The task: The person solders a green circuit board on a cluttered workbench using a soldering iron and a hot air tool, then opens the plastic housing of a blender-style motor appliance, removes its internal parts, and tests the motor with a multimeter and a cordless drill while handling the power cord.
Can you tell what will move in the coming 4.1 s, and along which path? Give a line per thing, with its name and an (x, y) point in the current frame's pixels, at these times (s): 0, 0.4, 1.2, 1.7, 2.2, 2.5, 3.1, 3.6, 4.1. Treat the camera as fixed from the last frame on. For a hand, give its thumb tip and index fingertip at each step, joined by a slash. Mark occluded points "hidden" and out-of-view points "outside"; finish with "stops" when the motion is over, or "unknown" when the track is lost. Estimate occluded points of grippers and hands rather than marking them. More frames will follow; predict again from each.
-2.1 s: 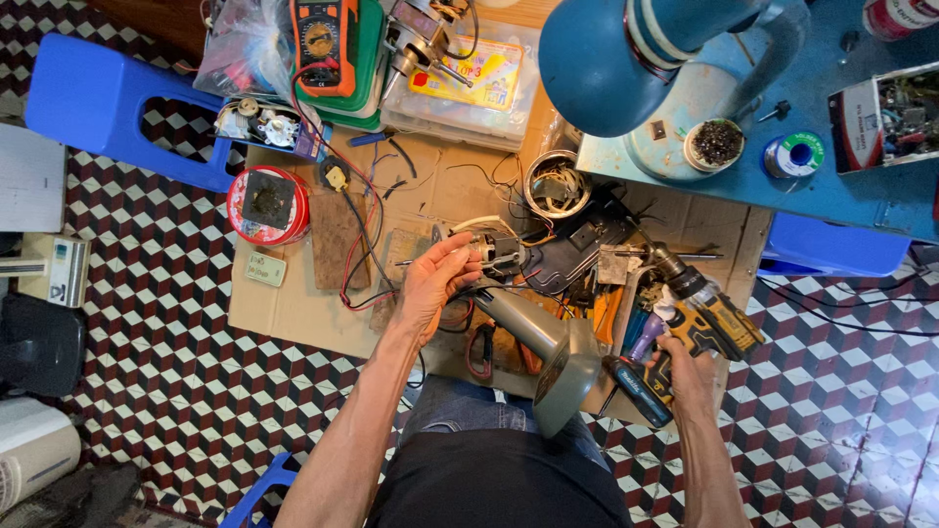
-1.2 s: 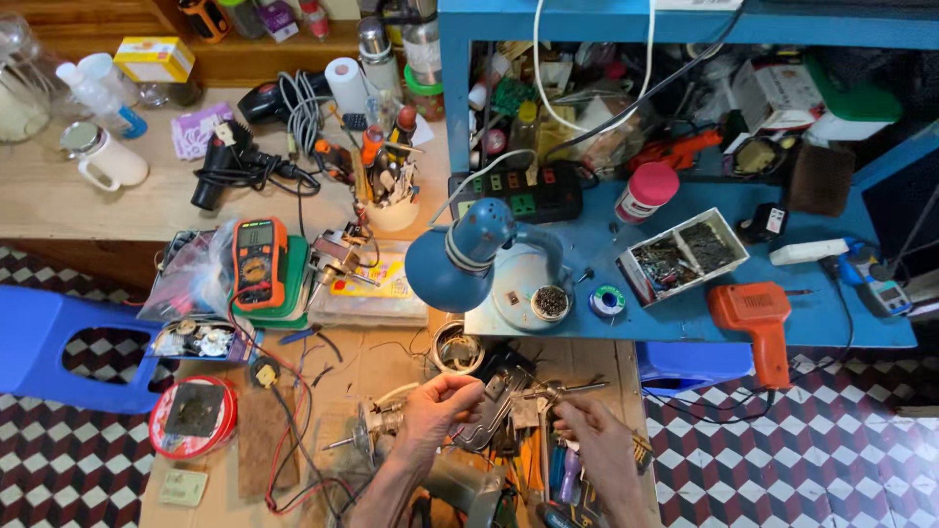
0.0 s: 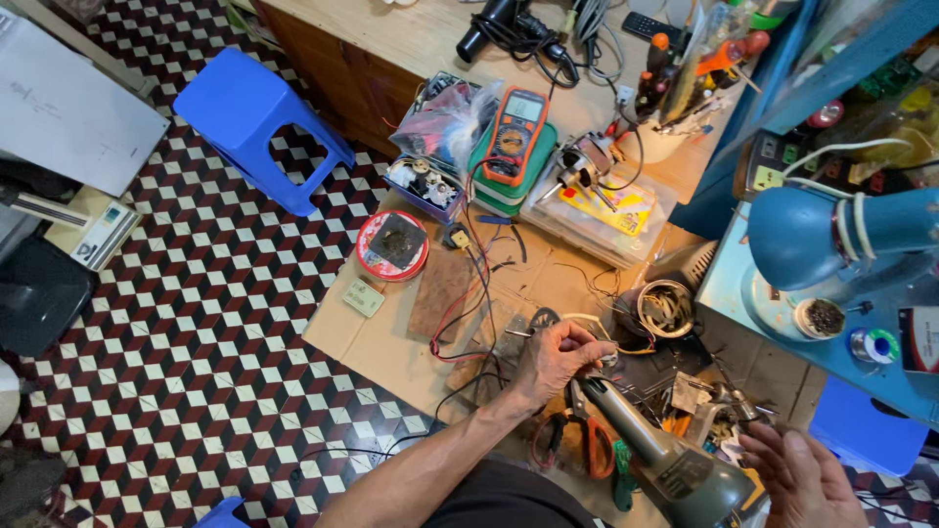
grey-green fan stand with exposed motor: (643, 437) (643, 437) (643, 437) (643, 437) (643, 437) (643, 437) (626, 460) (597, 434) (576, 423)
left hand: (603, 348)/(595, 349) (560, 334)/(560, 327) (469, 307)/(471, 308) (536, 316)/(533, 322) (516, 318)/(512, 329) (506, 294)/(507, 307) (543, 345)/(549, 334) (576, 359)/(576, 350) (579, 371)/(572, 376)
right hand: (800, 439)/(784, 432) (697, 397)/(690, 390) (591, 411)/(584, 404) (591, 486)/(584, 474) (582, 475)/(576, 467) (583, 478)/(575, 466) outside (779, 490)/(756, 469) (732, 477)/(709, 460)

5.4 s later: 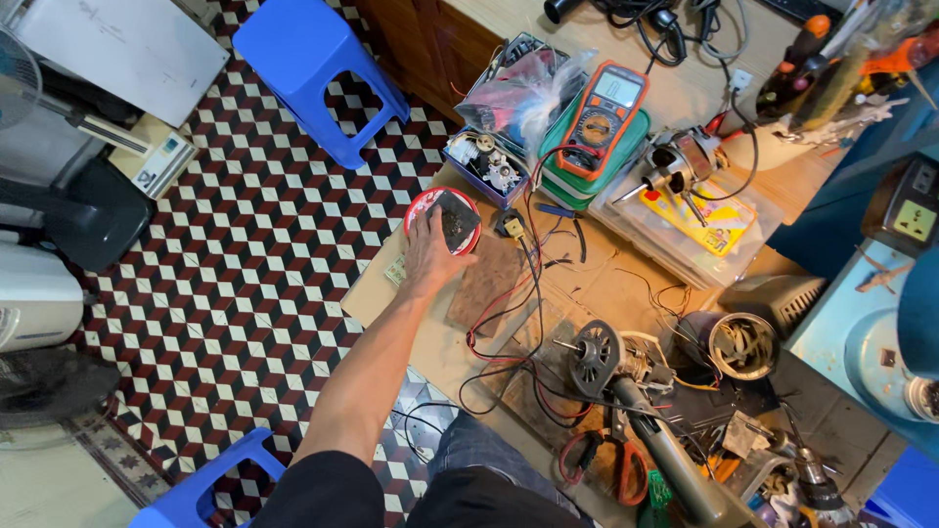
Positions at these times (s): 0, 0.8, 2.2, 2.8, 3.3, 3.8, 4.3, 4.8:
dark square soldering pad: (456, 221) (474, 265) (500, 293) stops
round red printed tin lid with pale underside: (443, 223) (443, 223) (444, 236) (478, 231) (481, 242) (470, 240) (489, 252) (460, 286)
round red tin of small parts: (445, 229) (445, 229) (444, 240) (478, 236) (480, 246) (484, 257) (453, 246) (453, 246)
left hand: (473, 260)/(435, 206) (485, 322)/(480, 270) (428, 235)/(408, 236) (463, 242)/(443, 228) (442, 241)/(447, 253) (405, 236)/(428, 228) (401, 226)/(407, 241) (425, 270)/(423, 263)
right hand: (776, 485)/(772, 485) (681, 440)/(684, 432) (488, 232)/(490, 234) (417, 208)/(427, 203) (402, 205)/(428, 216) (388, 229)/(416, 234) (481, 240)/(497, 264) (454, 325)/(462, 313)

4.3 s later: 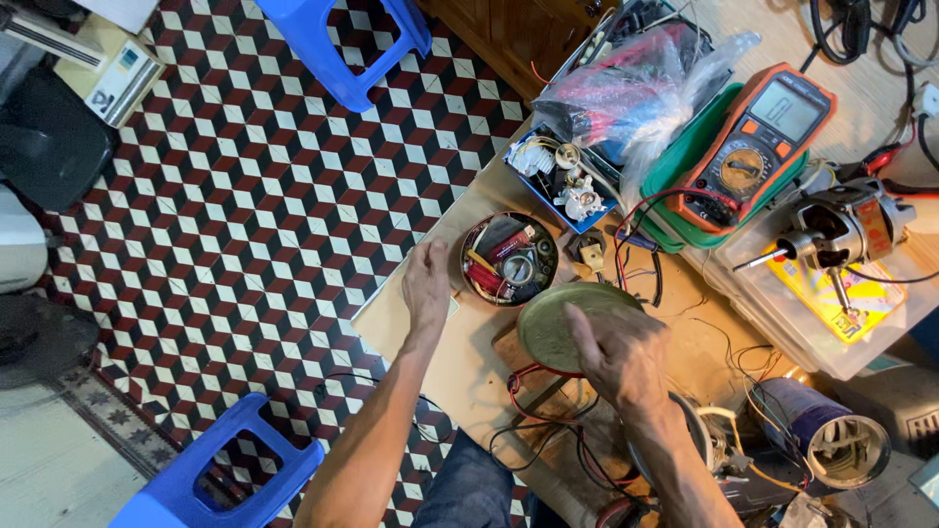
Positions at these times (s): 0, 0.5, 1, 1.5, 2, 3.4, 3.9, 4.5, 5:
grey-green fan stand with exposed motor: (719, 477) (719, 477) (719, 477) (719, 477) (719, 477) (719, 477) outside (682, 523) outside
round red printed tin lid with pale underside: (578, 327) (509, 318) (513, 277) (504, 280) stops
left hand: (441, 239)/(443, 249) (470, 302)/(465, 285) (539, 308)/(512, 247) (592, 350)/(592, 311) (621, 388)/(624, 377) (545, 358)/(545, 327) (670, 503)/(687, 477) (678, 484)/(695, 468) (681, 452)/(672, 445)
right hand: (570, 310)/(585, 339) (525, 418)/(537, 407) (602, 498)/(611, 495) outside outside outside outside outside outside

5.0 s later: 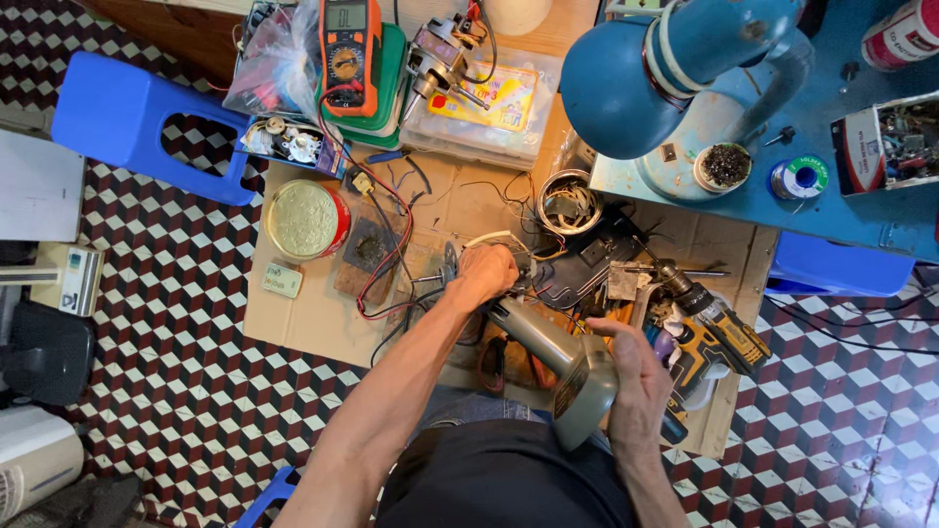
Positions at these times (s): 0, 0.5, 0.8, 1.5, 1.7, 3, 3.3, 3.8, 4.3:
black power cord with yellowish plug: (409, 286) (409, 286) (402, 269) (466, 305) (487, 334) (486, 324) (486, 321) (493, 309) (506, 284)
left hand: (512, 273)/(510, 274) (481, 261)/(484, 256) (435, 269)/(435, 260) (461, 301)/(462, 311) (487, 337)/(498, 337) (484, 339)/(489, 325) (481, 338)/(483, 322) (479, 322)/(479, 309) (496, 285)/(493, 304)
right hand: (627, 335)/(593, 327) (653, 322)/(614, 325) (730, 349)/(725, 347) (709, 357)/(735, 368) (705, 359)/(737, 364) (645, 333)/(641, 326) (599, 326)/(594, 316) (583, 335)/(576, 328) (578, 334)/(573, 335)

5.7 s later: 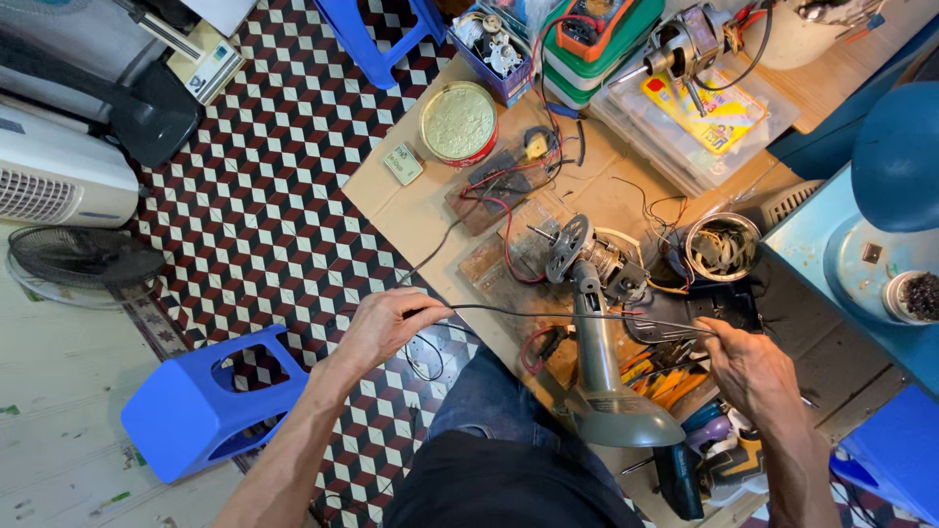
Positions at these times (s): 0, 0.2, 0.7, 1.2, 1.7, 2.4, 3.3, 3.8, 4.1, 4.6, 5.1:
grey-green fan stand with exposed motor: (597, 349) (597, 349) (597, 349) (597, 349) (597, 349) (597, 349) (596, 347) (586, 341) (572, 332) (593, 332) (618, 340)
black power cord with yellowish plug: (469, 307) (475, 271) (606, 221) (655, 278) (868, 513) hidden (523, 192) (429, 165) (397, 184) (316, 143) (327, 131)
left hand: (443, 312)/(443, 305) (453, 284)/(454, 277) (571, 256)/(584, 225) (416, 192)/(429, 174) (687, 445)/(700, 419) (673, 352)/(788, 369) unknown
right hand: (709, 337)/(700, 323) (693, 329)/(699, 306) (611, 266)/(622, 201) outside outside outside (637, 372)/(631, 369) (638, 362)/(635, 353) (616, 358)/(615, 349) (636, 347)/(632, 340) (665, 348)/(662, 342)

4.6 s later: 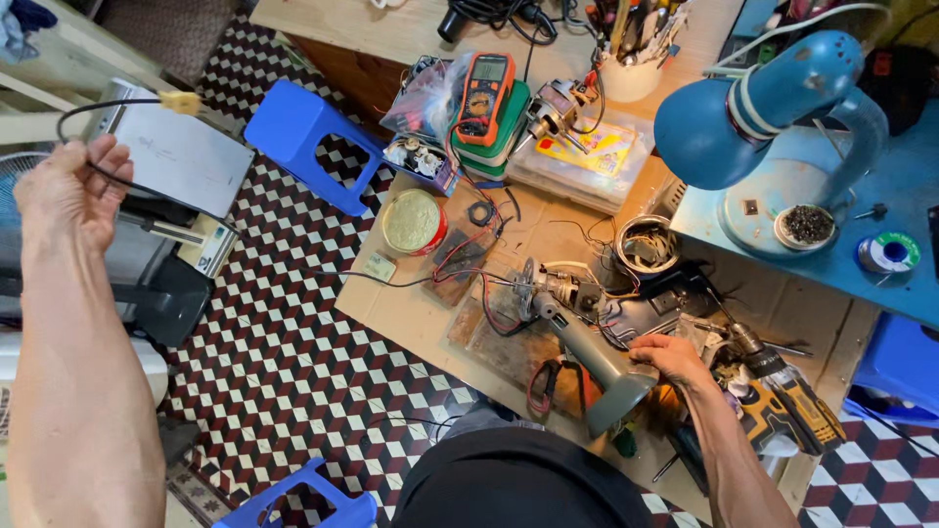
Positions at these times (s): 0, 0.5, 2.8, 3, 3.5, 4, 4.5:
grey-green fan stand with exposed motor: (587, 349) (610, 349) (624, 354) (625, 355) (614, 358) (616, 343) (589, 360)
black power cord with yellowish plug: (293, 264) (300, 253) (306, 324) (300, 319) (346, 275) (335, 300) (371, 344)
left hand: (74, 138)/(86, 137) (52, 194)/(56, 197) (130, 261)/(136, 255) (137, 248)/(144, 241) unknown
right hand: (630, 350)/(626, 345) (656, 342)/(652, 337) (696, 353)/(684, 348) (701, 356)/(690, 349) (695, 346)/(683, 342) (699, 321)/(694, 319) (765, 413)/(756, 408)

